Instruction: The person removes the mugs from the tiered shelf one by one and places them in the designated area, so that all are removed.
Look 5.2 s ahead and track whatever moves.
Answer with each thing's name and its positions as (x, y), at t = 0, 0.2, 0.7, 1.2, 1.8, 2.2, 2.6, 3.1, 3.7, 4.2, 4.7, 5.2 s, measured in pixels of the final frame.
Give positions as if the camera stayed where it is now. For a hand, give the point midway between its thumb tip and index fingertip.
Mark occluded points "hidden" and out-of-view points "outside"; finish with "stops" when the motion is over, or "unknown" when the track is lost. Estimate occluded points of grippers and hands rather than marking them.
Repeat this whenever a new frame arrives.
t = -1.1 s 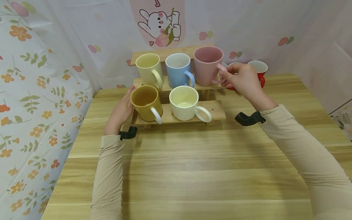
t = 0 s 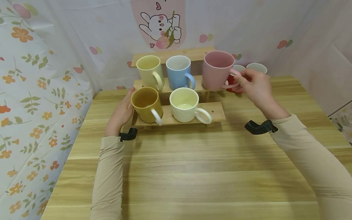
large pink mug: (217, 71) (224, 71) (240, 71) (259, 68) (272, 73) (282, 77) (285, 81) (282, 86) (281, 86) (279, 82) (276, 78) (275, 75)
right hand: (236, 77) (243, 77) (258, 77) (276, 76) (289, 81) (298, 86) (299, 89) (294, 91) (292, 90) (288, 86) (285, 83) (282, 80)

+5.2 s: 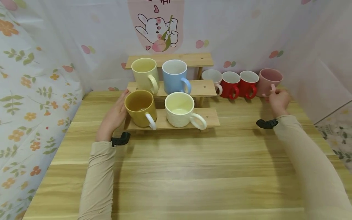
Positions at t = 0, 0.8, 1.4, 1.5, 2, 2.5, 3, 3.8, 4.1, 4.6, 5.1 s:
light blue mug: (175, 76) (175, 76) (175, 76) (175, 76) (175, 76) (175, 76) (176, 76) (185, 78) (195, 76) (214, 73) (225, 76)
right hand: (273, 87) (279, 84) (247, 81) (241, 81) (212, 87) (190, 87) (187, 88) (200, 89) (210, 88) (228, 86) (239, 89)

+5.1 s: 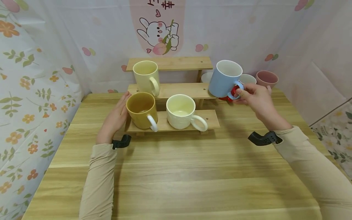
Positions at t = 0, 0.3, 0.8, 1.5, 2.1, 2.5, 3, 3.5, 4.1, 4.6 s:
light blue mug: (225, 79) (232, 81) (235, 93) (226, 109) (220, 106) (217, 105) (216, 103) stops
right hand: (238, 91) (244, 93) (247, 107) (237, 119) (228, 119) (224, 117) (223, 115) (221, 113) (221, 113) (222, 110)

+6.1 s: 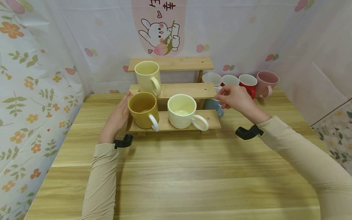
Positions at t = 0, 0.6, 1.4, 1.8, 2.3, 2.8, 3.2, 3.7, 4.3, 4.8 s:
pale yellow tall mug: (148, 78) (148, 78) (148, 78) (148, 78) (148, 78) (148, 77) (149, 76) (153, 77) (166, 74) (177, 73)
right hand: (219, 98) (207, 94) (185, 85) (178, 85) (164, 86) (155, 88) (157, 86) (163, 83) (179, 80) (191, 81)

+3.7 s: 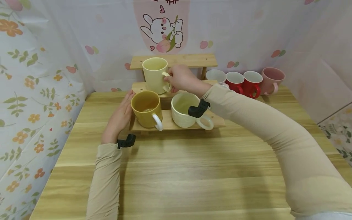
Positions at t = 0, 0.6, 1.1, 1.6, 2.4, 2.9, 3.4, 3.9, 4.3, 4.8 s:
pale yellow tall mug: (156, 75) (169, 71) (181, 71) (189, 71) (212, 73) (228, 77) (246, 84) (247, 98) (243, 105) (241, 106)
right hand: (167, 81) (183, 78) (196, 79) (205, 78) (228, 81) (244, 86) (260, 92) (262, 106) (255, 113) (251, 114)

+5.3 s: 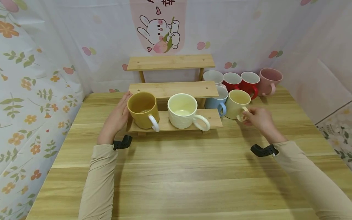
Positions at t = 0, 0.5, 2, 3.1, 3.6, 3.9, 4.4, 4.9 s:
wide cream textured mug: (183, 111) (183, 111) (183, 111) (183, 111) (183, 111) (182, 111) (183, 112) (191, 113)
right hand: (245, 113) (245, 114) (248, 108) (221, 122) (205, 125) (203, 126) (205, 124) (213, 125)

